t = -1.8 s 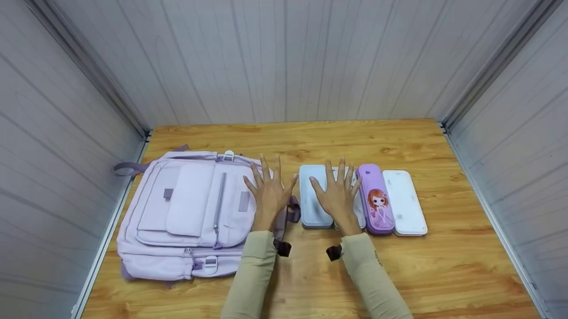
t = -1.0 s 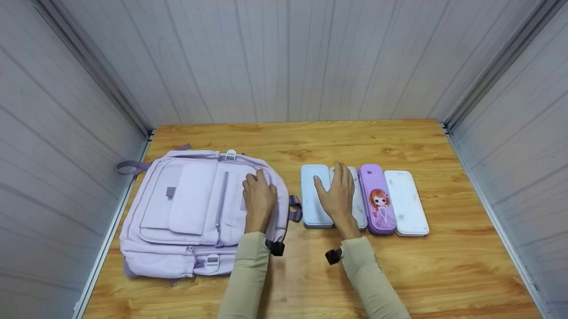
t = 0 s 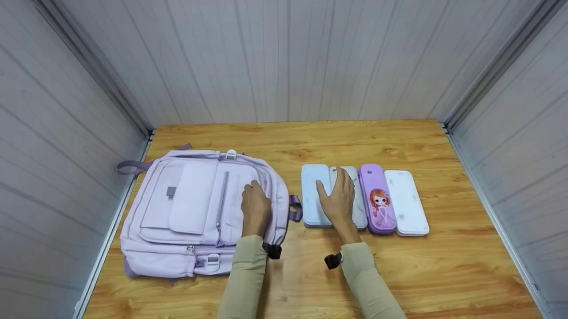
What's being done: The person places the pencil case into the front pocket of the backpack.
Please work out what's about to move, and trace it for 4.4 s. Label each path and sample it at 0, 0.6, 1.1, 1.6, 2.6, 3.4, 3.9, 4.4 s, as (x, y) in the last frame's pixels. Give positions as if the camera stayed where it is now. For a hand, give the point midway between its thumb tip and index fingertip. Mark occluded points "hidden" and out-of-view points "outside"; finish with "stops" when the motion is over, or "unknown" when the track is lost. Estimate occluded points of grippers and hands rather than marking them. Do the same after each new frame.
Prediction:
left hand: (257, 191) (257, 193) (257, 193) (255, 187) (244, 178) (234, 170) (233, 169) (229, 168)
right hand: (325, 172) (326, 175) (324, 182) (321, 189) (316, 199) (316, 203) (313, 209) (314, 213)

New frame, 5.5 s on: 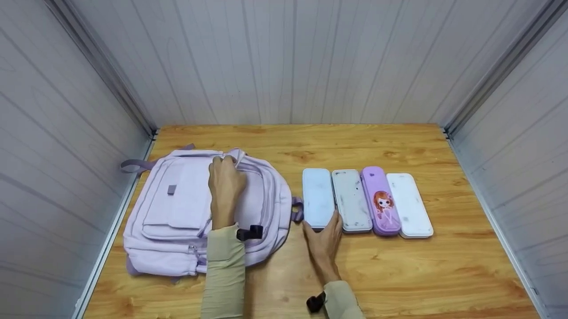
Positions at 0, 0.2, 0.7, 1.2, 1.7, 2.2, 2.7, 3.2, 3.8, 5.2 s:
light blue pencil case: (319, 198) (319, 198) (318, 195) (315, 188) (311, 184) (301, 184) (290, 186) (277, 191) (263, 201) (258, 193)
right hand: (318, 214) (319, 213) (320, 210) (319, 204) (316, 200) (308, 199) (300, 201) (289, 204) (277, 211) (277, 197)

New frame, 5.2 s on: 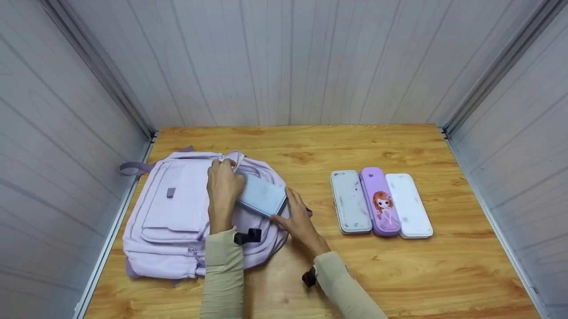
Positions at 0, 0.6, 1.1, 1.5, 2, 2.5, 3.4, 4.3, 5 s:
light blue pencil case: (257, 195) (256, 193) (253, 192) (253, 191) (251, 188) stops
right hand: (276, 199) (269, 196) (263, 194) (263, 192) (259, 189) (254, 190) (248, 190) (253, 189) (289, 190)

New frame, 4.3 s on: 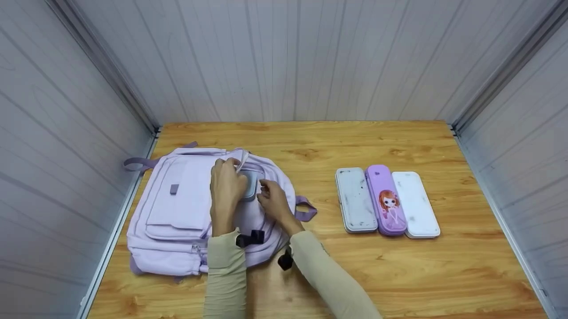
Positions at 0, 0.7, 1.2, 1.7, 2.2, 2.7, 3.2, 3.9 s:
right hand: (257, 186) (293, 188) (318, 193) (342, 201) (358, 209) (357, 215) stops

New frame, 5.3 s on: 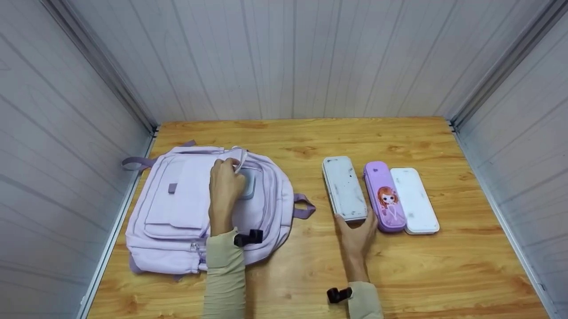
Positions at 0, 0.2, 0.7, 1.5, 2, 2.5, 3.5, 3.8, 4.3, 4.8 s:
grey-white patterned pencil case: (345, 189) (342, 188) (333, 185) (320, 183) (305, 187) (293, 195) (270, 218) (265, 221) (257, 222) (254, 219)
right hand: (351, 209) (350, 209) (341, 206) (331, 204) (320, 206) (312, 211) (292, 224) (287, 227) (278, 226) (274, 222)

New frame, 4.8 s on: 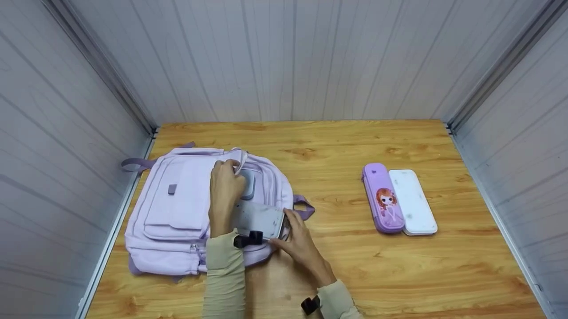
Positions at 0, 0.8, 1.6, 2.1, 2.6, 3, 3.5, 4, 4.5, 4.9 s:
grey-white patterned pencil case: (254, 220) (248, 217) (243, 214) (240, 213) stops
right hand: (274, 223) (256, 216) (246, 212) (243, 211) (243, 211) (243, 211) (259, 205) (301, 202) (354, 202) (386, 209)

